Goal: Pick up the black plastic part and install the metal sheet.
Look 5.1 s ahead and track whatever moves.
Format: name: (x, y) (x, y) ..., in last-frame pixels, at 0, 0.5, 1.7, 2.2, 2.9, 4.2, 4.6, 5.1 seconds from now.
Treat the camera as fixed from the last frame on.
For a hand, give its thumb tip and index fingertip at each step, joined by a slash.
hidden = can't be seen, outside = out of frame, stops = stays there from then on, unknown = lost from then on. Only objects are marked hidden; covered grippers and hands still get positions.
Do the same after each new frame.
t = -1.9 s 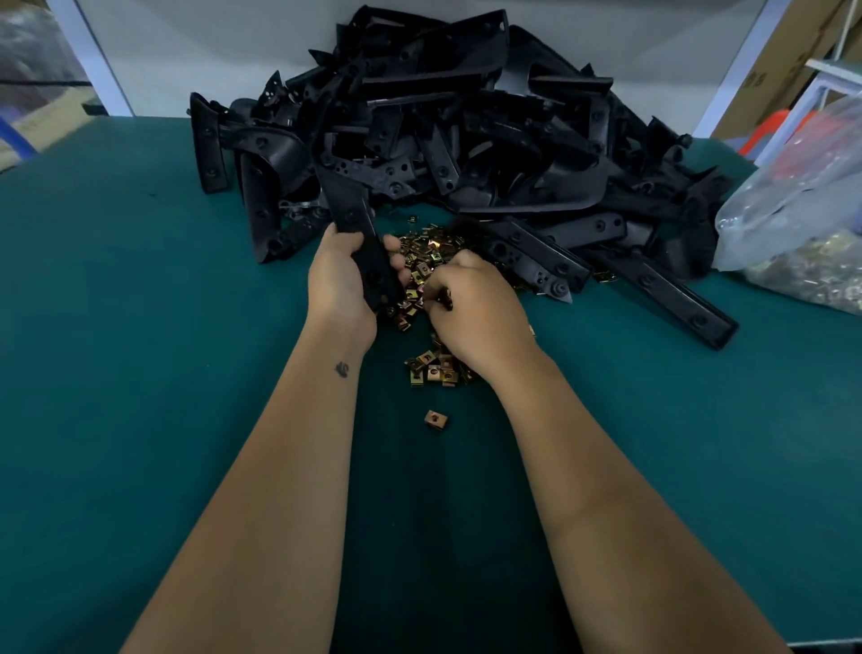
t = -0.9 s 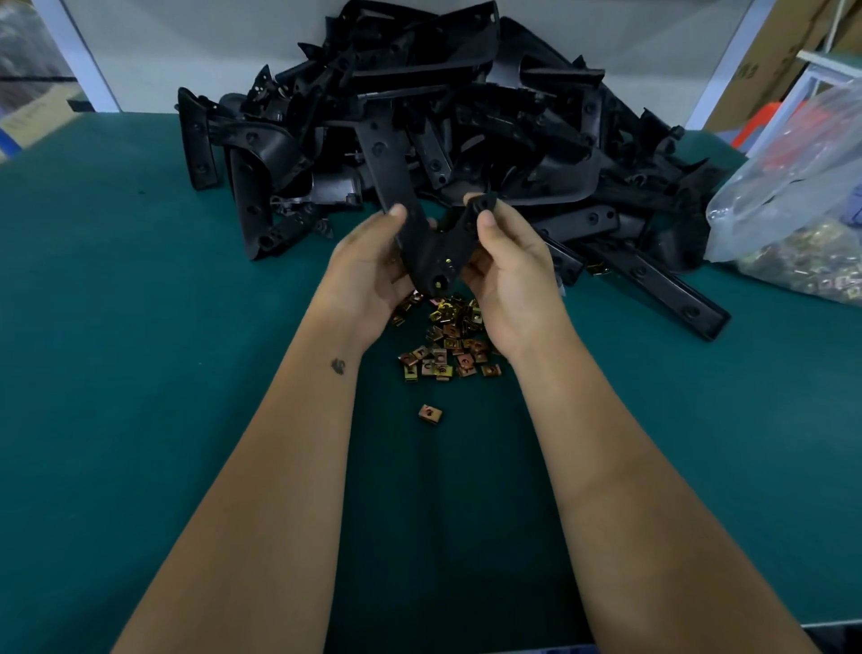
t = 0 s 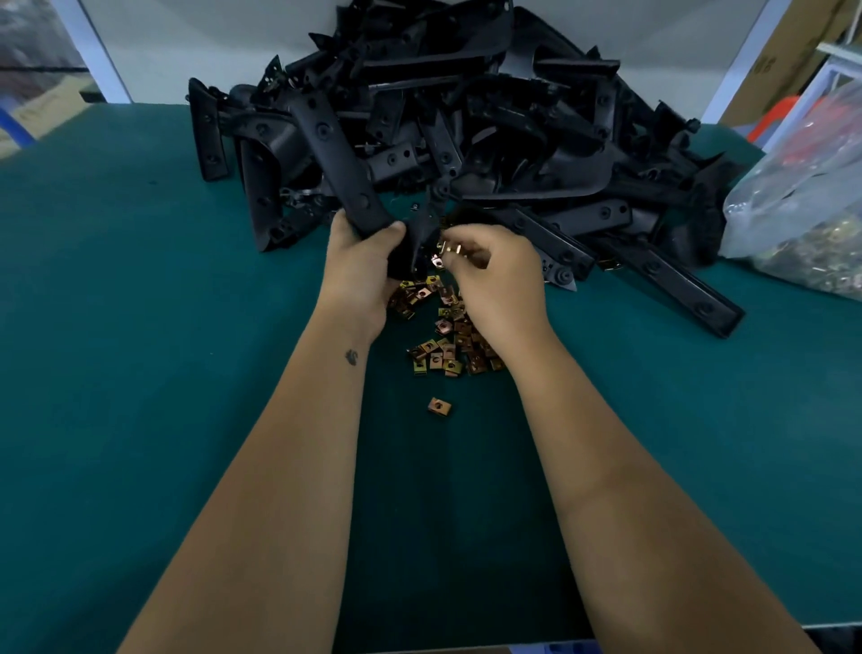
black angled plastic part: (366, 209) (410, 205) (406, 205) (405, 206) (395, 190) (401, 185) (402, 186) (401, 192)
small brass metal clip: (451, 248) (455, 229) (455, 232) (455, 234) (452, 220) (451, 212) hidden hidden
left hand: (398, 229)/(377, 205) (421, 244)/(453, 232) (441, 233)/(456, 228) (440, 234)/(455, 231) (447, 226)/(450, 211) (442, 211)/(456, 209) (447, 219)/(457, 213) (444, 218)/(463, 214)
right hand: (447, 255)/(442, 231) (449, 240)/(458, 215) (463, 244)/(467, 227) (462, 248)/(472, 233) (457, 224)/(455, 225) (453, 226)/(447, 216) (460, 222)/(444, 217) (460, 223)/(442, 214)

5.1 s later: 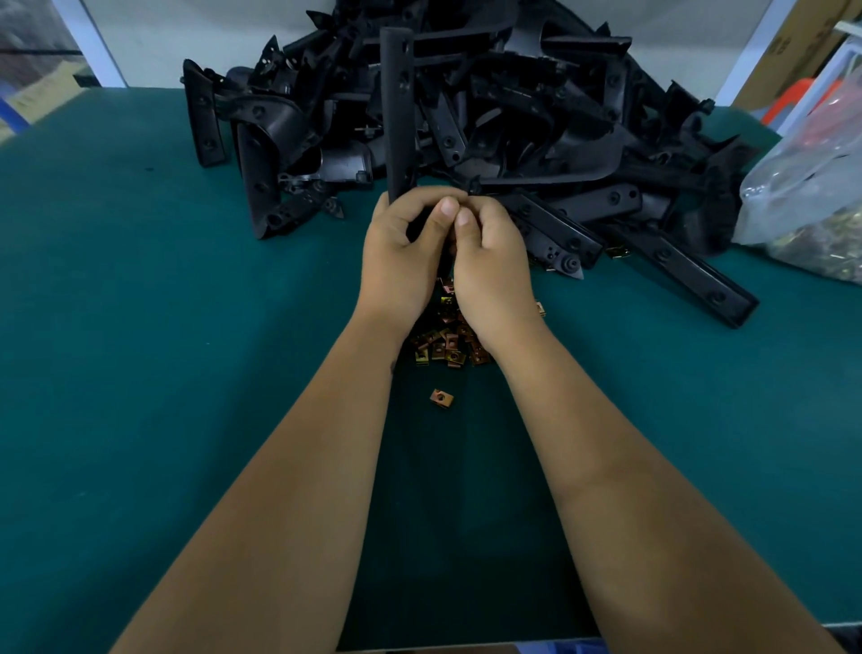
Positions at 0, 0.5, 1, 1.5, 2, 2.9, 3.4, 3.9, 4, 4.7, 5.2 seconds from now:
black angled plastic part: (401, 175) (396, 178) (392, 183) (396, 186) (376, 182) (322, 195) (329, 195) (331, 191) (326, 192) (328, 192) (367, 182)
small brass metal clip: hidden hidden (448, 207) (459, 203) (471, 200) hidden hidden hidden hidden hidden hidden
left hand: (446, 203)/(466, 198) (444, 198)/(464, 187) (437, 191)/(461, 209) (449, 217)/(460, 214) (427, 194)/(439, 191) (378, 201)/(380, 183) (382, 202)/(386, 185) (386, 200)/(389, 186) (380, 201)/(384, 187) (384, 201)/(389, 186) (415, 196)/(424, 184)
right hand: (463, 208)/(444, 199) (459, 210)/(442, 201) (453, 219)/(453, 208) (451, 219)/(462, 221) (469, 209)/(479, 205) (426, 265)/(440, 273) (435, 260)/(438, 265) (481, 224)/(471, 199) (460, 238)/(452, 210) (431, 256)/(426, 250) (459, 221)/(457, 199)

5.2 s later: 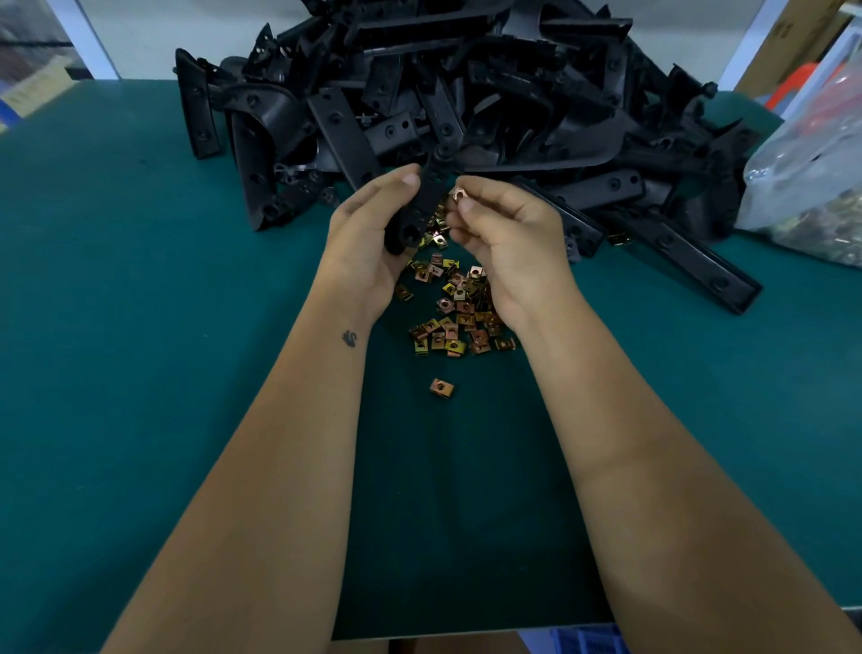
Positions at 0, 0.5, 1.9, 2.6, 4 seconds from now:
black angled plastic part: (364, 170) (375, 165) (340, 194) (325, 186) (346, 186)
small brass metal clip: (459, 196) (461, 194) (335, 155) (315, 149) (406, 159)
left hand: (412, 184)/(421, 171) (427, 186)/(437, 173) (335, 174)/(349, 178) (316, 168)/(336, 172) (395, 175)/(405, 177)
right hand: (458, 208)/(455, 186) (460, 210)/(457, 186) (410, 266)/(407, 274) (444, 232)/(433, 202) (440, 205)/(444, 184)

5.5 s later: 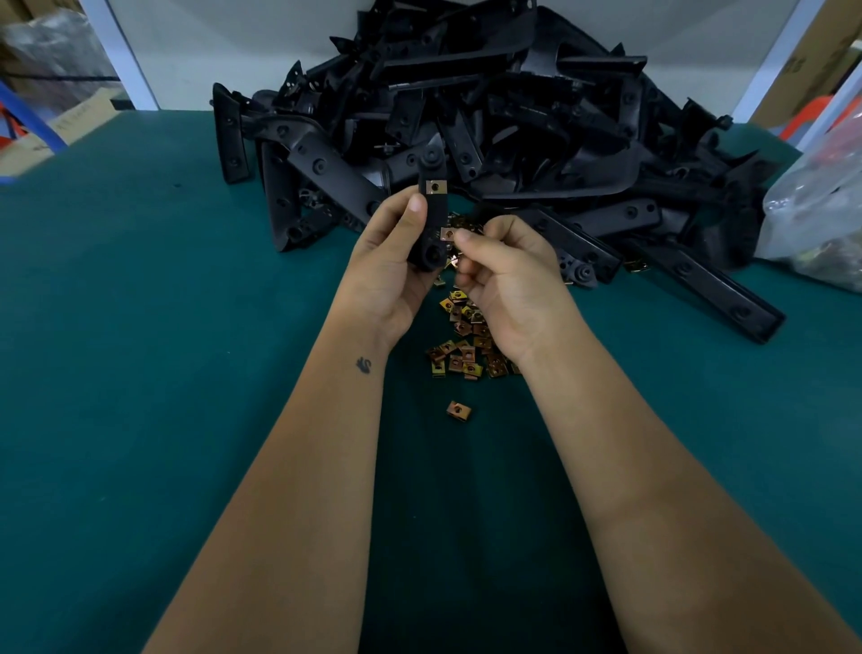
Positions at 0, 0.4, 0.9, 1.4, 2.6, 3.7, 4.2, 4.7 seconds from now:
black angled plastic part: (369, 205) (371, 206) (371, 205) (379, 207) (375, 206) (366, 205) (367, 208) (463, 201)
small brass metal clip: (436, 186) (438, 190) (440, 190) (450, 195) (442, 194) (436, 188) (430, 167) (514, 142)
small brass metal clip: (448, 235) (449, 237) (444, 238) (445, 241) (442, 242) (440, 237) (441, 210) (541, 164)
left hand: (421, 203)/(438, 197) (425, 204)/(439, 199) (425, 205)/(442, 201) (434, 208)/(449, 204) (432, 205)/(446, 207) (428, 200)/(442, 207) (416, 200)/(434, 185) (396, 209)/(356, 190)
right hand: (453, 241)/(487, 244) (454, 242)/(499, 255) (449, 245)/(501, 260) (450, 243)/(477, 246) (479, 220)/(455, 230) (448, 235)/(447, 241) (425, 248)/(428, 226) (519, 194)/(522, 200)

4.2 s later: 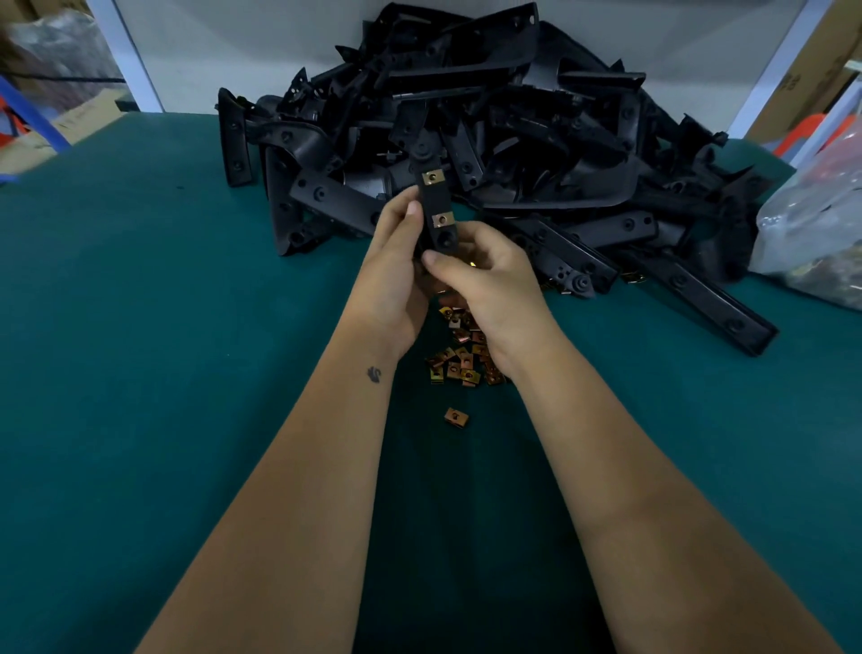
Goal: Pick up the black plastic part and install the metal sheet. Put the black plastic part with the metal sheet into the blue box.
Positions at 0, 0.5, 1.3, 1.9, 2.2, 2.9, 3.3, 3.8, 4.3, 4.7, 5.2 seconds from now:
black angled plastic part: (369, 216) (464, 211) outside hidden hidden hidden hidden hidden hidden hidden hidden
black angled plastic part: (570, 253) (570, 253) (570, 253) (570, 253) (570, 253) (570, 253) (560, 244) (587, 204) (440, 207) (379, 207) (342, 223)
small brass metal clip: (432, 177) (515, 154) outside hidden hidden hidden hidden hidden hidden hidden hidden
small brass metal clip: (442, 218) (541, 176) outside hidden hidden hidden hidden hidden hidden hidden hidden
left hand: (418, 208)/(436, 194) (398, 217)/(359, 197) outside outside outside (452, 242)/(487, 232) (406, 252)/(436, 240) (405, 255)/(430, 240) (383, 205)/(426, 204) (365, 228)/(378, 212) (380, 227)/(382, 219)
right hand: (426, 256)/(429, 235) (519, 205)/(522, 211) outside outside outside (631, 256)/(625, 237) (540, 263)/(560, 241) (601, 212)/(615, 202) (492, 287)/(449, 229) (509, 277)/(496, 262) (476, 297)/(473, 296)

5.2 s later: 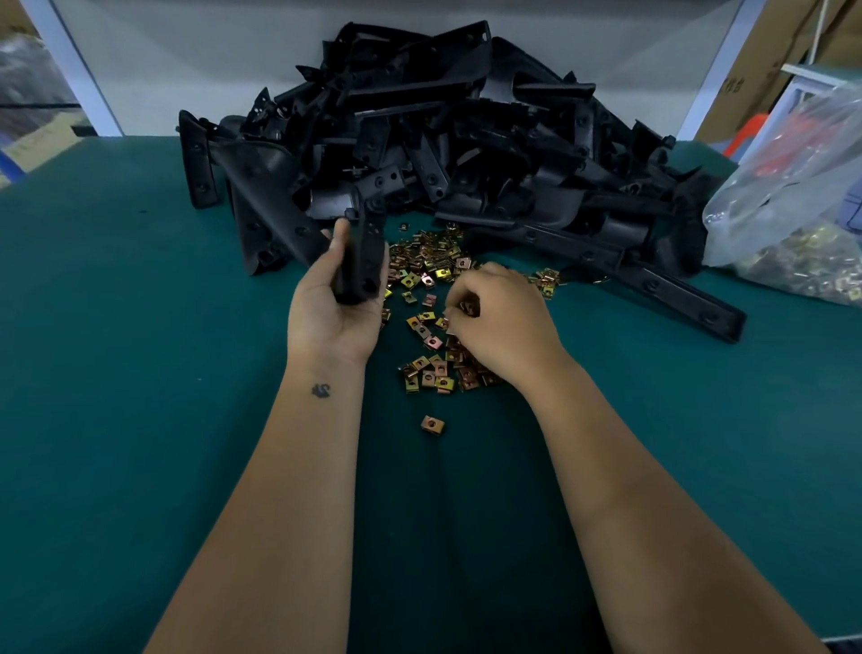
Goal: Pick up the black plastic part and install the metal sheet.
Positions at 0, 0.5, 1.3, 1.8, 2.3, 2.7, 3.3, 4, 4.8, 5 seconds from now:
black angled plastic part: (307, 240) (337, 238) (382, 243) (388, 246) (389, 247) (390, 246) (387, 250) stops
small brass metal clip: hidden hidden (484, 232) (481, 242) (472, 247) (473, 246) (475, 240) stops
left hand: (347, 241)/(348, 233) (370, 238)/(378, 223) (438, 245)/(421, 227) (451, 261)/(431, 236) (452, 262)/(434, 237) (453, 264)/(438, 238) (463, 264)/(454, 243) (453, 262)/(458, 254) (465, 265)/(472, 250) (468, 267)/(476, 250)
right hand: (447, 304)/(444, 304) (474, 257)/(465, 241) (484, 246)/(480, 234) (479, 252)/(482, 231) (473, 251)/(475, 242) (471, 251)/(473, 244) (472, 243)/(483, 243) (470, 245)/(489, 250) (476, 243)/(497, 254) (467, 244)/(485, 250)

